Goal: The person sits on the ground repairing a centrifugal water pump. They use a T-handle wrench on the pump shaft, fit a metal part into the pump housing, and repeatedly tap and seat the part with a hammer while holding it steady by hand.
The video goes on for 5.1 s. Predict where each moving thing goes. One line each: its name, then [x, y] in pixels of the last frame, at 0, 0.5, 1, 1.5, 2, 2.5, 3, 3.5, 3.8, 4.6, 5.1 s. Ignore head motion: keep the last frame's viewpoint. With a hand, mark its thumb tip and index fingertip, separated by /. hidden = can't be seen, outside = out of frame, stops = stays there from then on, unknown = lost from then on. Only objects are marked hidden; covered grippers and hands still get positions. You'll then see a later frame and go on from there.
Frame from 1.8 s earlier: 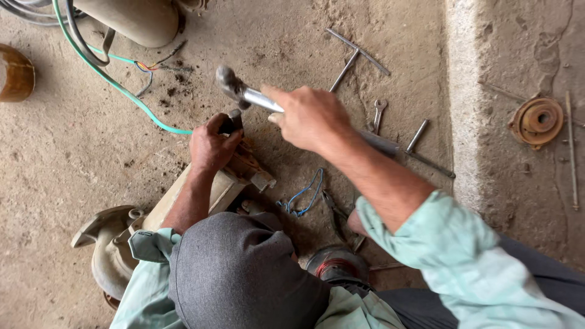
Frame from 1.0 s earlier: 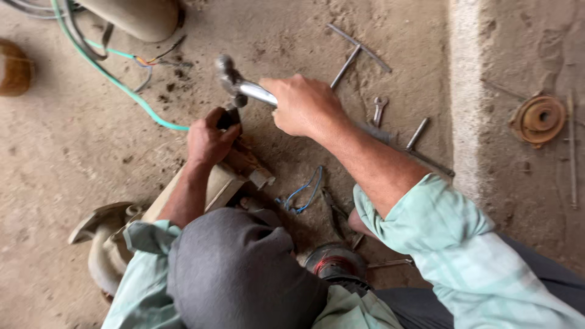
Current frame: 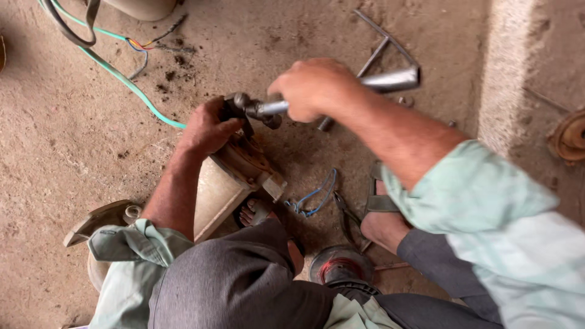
ball-peen hammer with steel handle: [306, 100] [317, 82] [300, 58] [273, 42] [292, 67] [290, 72] [302, 70] [302, 70] [302, 70] [302, 78] [296, 87]
dark flat steel chisel: [238, 111] [246, 121] [244, 120] [244, 120] [246, 128] [228, 110] [225, 104] [225, 103] [222, 101] [229, 111] [238, 115]
left hand: [239, 123]/[232, 111] [248, 133]/[240, 124] [247, 133]/[240, 124] [247, 134]/[239, 126] [249, 137]/[242, 127] [234, 117]/[221, 109] [239, 106]/[218, 95] [238, 101]/[219, 93] [239, 102]/[218, 86] [234, 121]/[228, 108] [247, 127]/[238, 117]
right hand: [305, 104]/[279, 98] [315, 91]/[287, 68] [306, 67]/[270, 51] [289, 61]/[248, 42] [304, 72]/[270, 63] [282, 103]/[284, 85] [240, 139]/[237, 126] [234, 137]/[239, 130] [236, 131]/[238, 126] [312, 102]/[320, 79] [303, 112]/[313, 99]

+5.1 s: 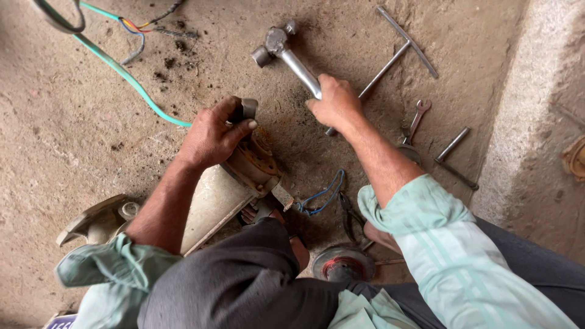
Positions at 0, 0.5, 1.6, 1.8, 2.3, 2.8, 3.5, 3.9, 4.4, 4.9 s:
ball-peen hammer with steel handle: [309, 80] [380, 176] [371, 229] [338, 239] [332, 241] [357, 232] [357, 227] [358, 220] [353, 218] [352, 218]
dark flat steel chisel: [245, 111] [300, 148] [294, 146] [292, 146] [284, 145] [291, 147] [289, 144] [271, 162] [271, 151] [268, 146]
left hand: [255, 125]/[245, 112] [293, 164]/[301, 154] [290, 154]/[296, 144] [288, 153]/[293, 144] [282, 149]/[292, 142] [294, 152]/[302, 144] [286, 149]/[294, 143] [274, 162]/[272, 155] [272, 153]/[264, 149] [268, 151]/[262, 144]
right hand: [312, 106]/[323, 92] [344, 180]/[354, 182] [342, 214]/[342, 213] [318, 223]/[318, 223] [311, 229]/[311, 228] [335, 221]/[333, 215] [330, 230]/[335, 224] [333, 218]/[342, 213] stops

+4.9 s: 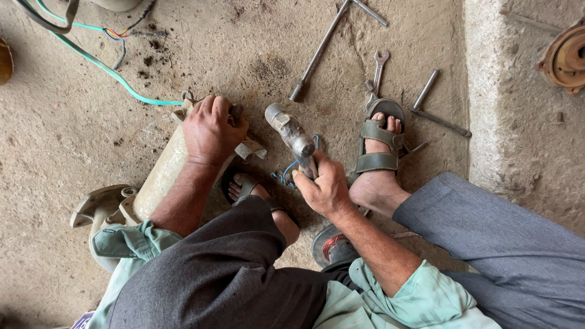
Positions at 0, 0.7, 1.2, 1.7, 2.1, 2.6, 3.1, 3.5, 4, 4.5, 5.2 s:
ball-peen hammer with steel handle: [304, 155] [302, 154] [287, 152] [272, 141] [305, 92] [306, 16] stops
dark flat steel chisel: [234, 113] [236, 117] [235, 117] [229, 113] [182, 89] [177, 113] [183, 128] [185, 122] [185, 114] stops
small rusty shaft nut: hidden hidden hidden hidden [230, 111] [237, 115] [245, 118] [248, 117] [237, 108] [247, 108] [251, 107]
left hand: [237, 120]/[226, 111] [238, 123]/[226, 112] [241, 118]/[229, 116] [242, 112]/[225, 115] [184, 93]/[179, 96] [173, 116]/[168, 118] [186, 136]/[174, 138] [190, 129]/[175, 130] stops
right hand: [296, 171]/[305, 165] [296, 171]/[305, 169] [279, 163]/[285, 159] [274, 159]/[279, 154] [306, 104]/[314, 93] [235, 119]/[247, 114] [240, 113]/[256, 118] [241, 101]/[265, 111] [237, 104]/[246, 104] [264, 109]/[245, 100] [265, 103]/[245, 97]

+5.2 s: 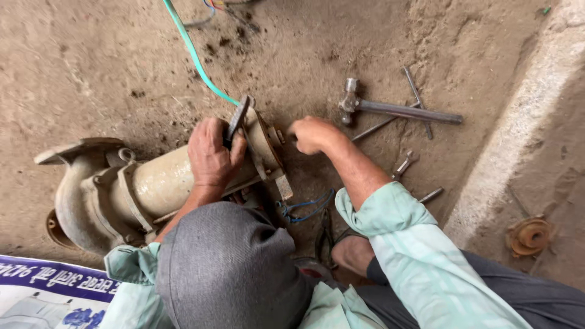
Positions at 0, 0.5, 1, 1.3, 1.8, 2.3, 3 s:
left hand: [239, 134]/[223, 130] [240, 134]/[224, 130] [241, 134]/[225, 131] [241, 134]/[225, 131] [242, 135]/[225, 131] [242, 134]/[225, 131] [250, 127]/[230, 124]
right hand: [301, 138]/[284, 120] [284, 135]/[282, 137] [282, 129]/[281, 121] [280, 121]/[283, 121] [278, 129]/[276, 121] [280, 121]/[286, 117] [285, 123]/[276, 116]

